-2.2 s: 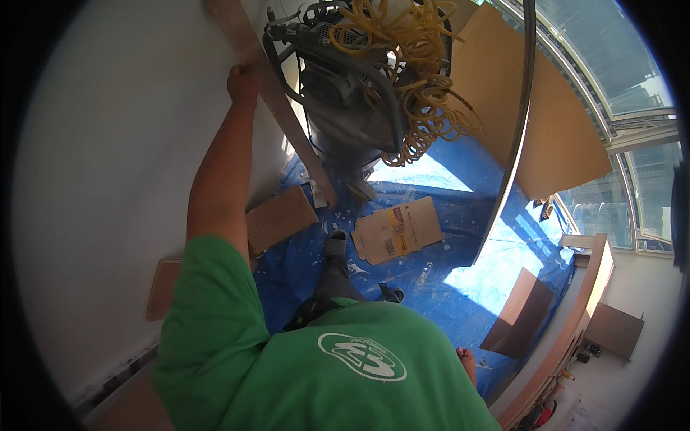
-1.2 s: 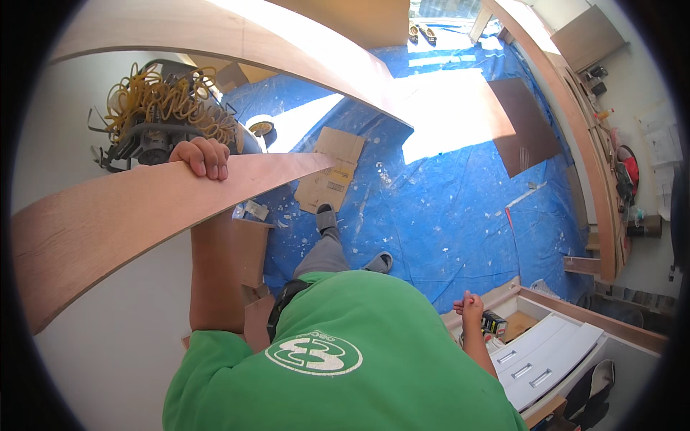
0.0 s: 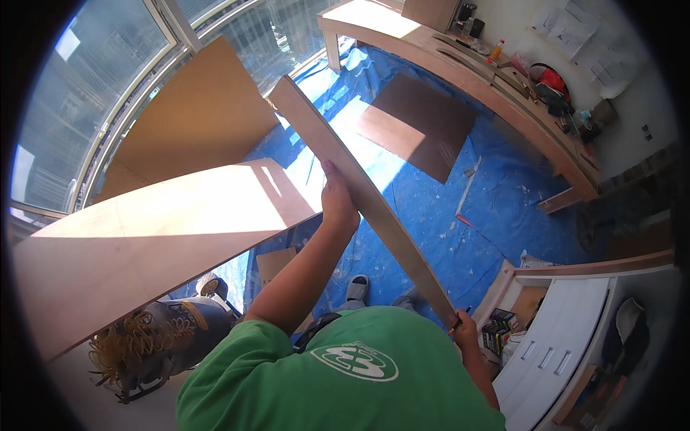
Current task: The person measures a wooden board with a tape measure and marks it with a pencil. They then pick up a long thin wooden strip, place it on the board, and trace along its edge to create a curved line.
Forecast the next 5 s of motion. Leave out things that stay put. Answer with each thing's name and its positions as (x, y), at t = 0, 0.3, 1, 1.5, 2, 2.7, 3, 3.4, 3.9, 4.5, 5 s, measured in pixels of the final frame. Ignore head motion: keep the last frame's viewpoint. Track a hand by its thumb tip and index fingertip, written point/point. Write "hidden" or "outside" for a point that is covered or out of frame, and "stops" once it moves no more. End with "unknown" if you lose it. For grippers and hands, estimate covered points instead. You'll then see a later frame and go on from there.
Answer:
long plywood strip: (361, 194) (416, 178) (486, 133) (542, 150) (553, 134) (573, 132) (571, 134) (600, 124) (577, 70) (567, 116) (564, 136)
black pencil: (460, 318) (487, 288) (537, 211) (560, 161) (571, 138) (579, 139) (579, 139) (632, 151) (602, 173) (608, 182) (608, 192)
left hand: (320, 163)/(348, 163) (390, 136)/(411, 147) (469, 85)/(473, 92) (504, 92)/(498, 103) (511, 79)/(507, 87) (538, 89)/(533, 68) (549, 105)/(552, 99) (552, 99)/(552, 94) (578, 67)/(573, 70) (545, 93)/(540, 96) (545, 121)/(541, 127)
right hand: (450, 317)/(451, 315) (474, 302)/(476, 298) (527, 245)/(527, 247) (555, 154)/(559, 159) (567, 133)/(571, 137) (578, 135)/(578, 141) (577, 136)/(577, 142) (629, 141)/(629, 140) (596, 165)/(598, 164) (599, 183)/(609, 170) (602, 195)/(610, 184)

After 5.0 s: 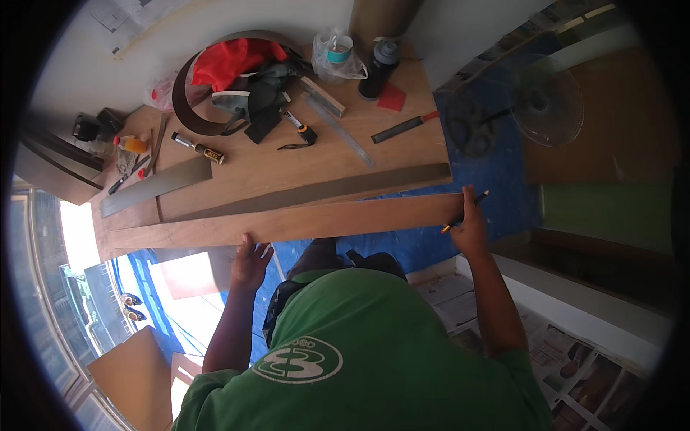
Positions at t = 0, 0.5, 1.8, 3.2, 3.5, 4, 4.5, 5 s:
long plywood strip: (291, 223) (315, 215) (360, 206) (370, 201) (373, 200) (375, 196) stops
black pencil: (465, 212) (468, 187) (462, 184) (463, 191) (464, 193) (464, 191) (463, 185) (462, 184)
left hand: (242, 236)/(252, 229) (280, 228)/(280, 224) (287, 229)/(287, 230) (420, 209)/(420, 183) (420, 212)/(420, 188) (422, 210)/(421, 183) (420, 205)/(419, 180) (421, 203)/(419, 179)
right hand: (450, 225)/(466, 187) (459, 201)/(461, 173) (450, 202)/(451, 173) (452, 206)/(451, 179) (453, 208)/(453, 180) (454, 207)/(453, 178) (454, 199)/(452, 172) (455, 198)/(452, 173)

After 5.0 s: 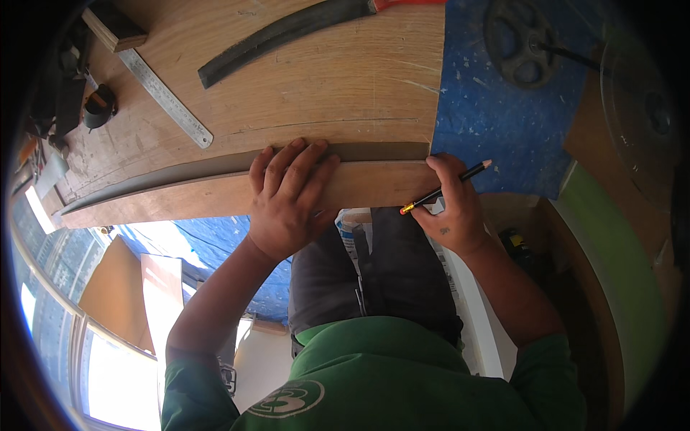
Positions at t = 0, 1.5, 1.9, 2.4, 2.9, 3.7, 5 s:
long plywood strip: (221, 196) (158, 176) (134, 185) (142, 183) (144, 191) (146, 195) (150, 189)
black pencil: (445, 187) (425, 166) (430, 168) (442, 168) (439, 173) (445, 178) (442, 182)
left hand: (331, 205)/(334, 159) (312, 218)/(281, 168) (122, 221)/(102, 192) (120, 208)/(102, 189) (121, 214)/(102, 199) (116, 217)/(96, 202) (126, 216)/(107, 192)
right hand: (419, 201)/(428, 158) (405, 187)/(400, 142) (410, 185)/(403, 138) (422, 184)/(427, 137) (420, 189)/(426, 143) (425, 188)/(430, 143) (421, 193)/(427, 150)

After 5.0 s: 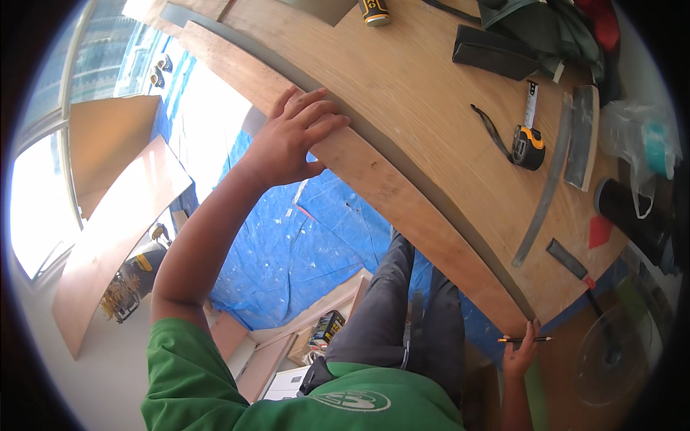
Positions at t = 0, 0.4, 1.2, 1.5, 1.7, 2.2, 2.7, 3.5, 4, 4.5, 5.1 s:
long plywood strip: (361, 167) (367, 174) (365, 173) (364, 172) (363, 173) (356, 169) (364, 171) (363, 162) (371, 165) (407, 204) (417, 211)
left hand: (319, 159)/(347, 120) (315, 154)/(343, 118) (320, 157)/(345, 118) (327, 159)/(343, 117) (328, 159)/(344, 117) (331, 157)/(342, 118) (333, 159)/(347, 117) (335, 160)/(351, 115) (365, 164)/(334, 110) (424, 208)/(359, 147) (416, 201)/(354, 138)

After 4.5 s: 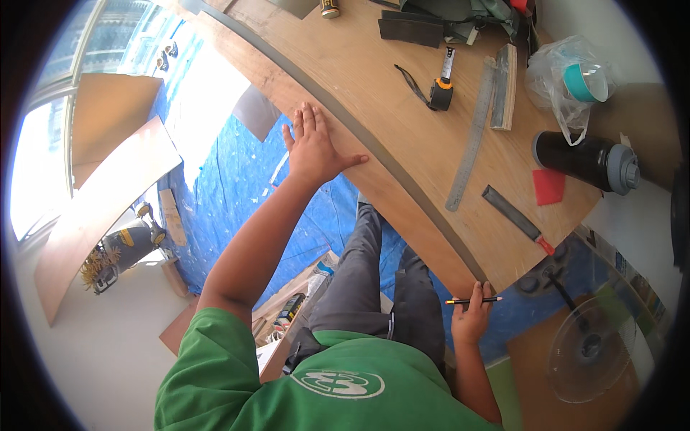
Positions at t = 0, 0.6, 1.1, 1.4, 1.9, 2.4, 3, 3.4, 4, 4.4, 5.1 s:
long plywood strip: (350, 159) (356, 163) (355, 181) (355, 181) (355, 179) (355, 179) (354, 178) (356, 179) (354, 178) (353, 178) (351, 166)
black pencil: (473, 301) (474, 302) (514, 326) (494, 322) (496, 305) (493, 306) (482, 289) (492, 303) (493, 303) (494, 305) (441, 232)
left hand: (363, 161)/(311, 110) (358, 157)/(310, 105) (339, 147)/(299, 100) (336, 146)/(297, 100) (336, 144)/(296, 99) (337, 145)/(295, 98) (335, 145)/(297, 100) (336, 145)/(296, 98) (335, 144)/(295, 98) (335, 145)/(295, 98) (352, 157)/(304, 105)
right hand: (457, 301)/(479, 283) (457, 303)/(482, 282) (490, 330)/(497, 313) (492, 323)/(506, 304) (501, 317)/(502, 309) (499, 318)/(499, 309) (489, 301)/(487, 292) (500, 313)/(499, 305) (502, 317)/(501, 307) (503, 317)/(501, 308) (456, 250)/(452, 233)

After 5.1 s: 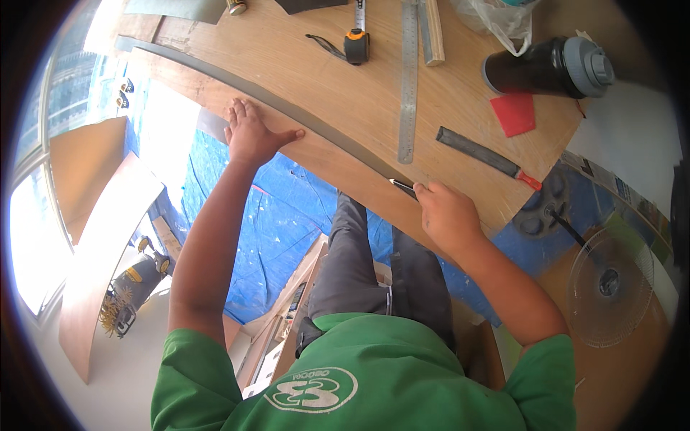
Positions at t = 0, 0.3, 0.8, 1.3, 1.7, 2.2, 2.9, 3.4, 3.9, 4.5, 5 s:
long plywood strip: (300, 145) (294, 143) (289, 139) (284, 135) (277, 131) (274, 127) (270, 127) (266, 119) (270, 121) (295, 140) (315, 156)
black pencil: (405, 189) (336, 141) (359, 157) (301, 121) (278, 108) (264, 99) (253, 94) (229, 80) (235, 83) (405, 187) (497, 269)
right hand: (426, 205)/(417, 188) (360, 158)/(356, 146) (386, 175)/(377, 166) (326, 139)/(322, 134) (300, 123)/(301, 122) (283, 115)/(285, 113) (266, 106)/(273, 105) (243, 93)/(248, 87) (253, 90)/(254, 90) (433, 207)/(417, 191) (509, 288)/(503, 271)

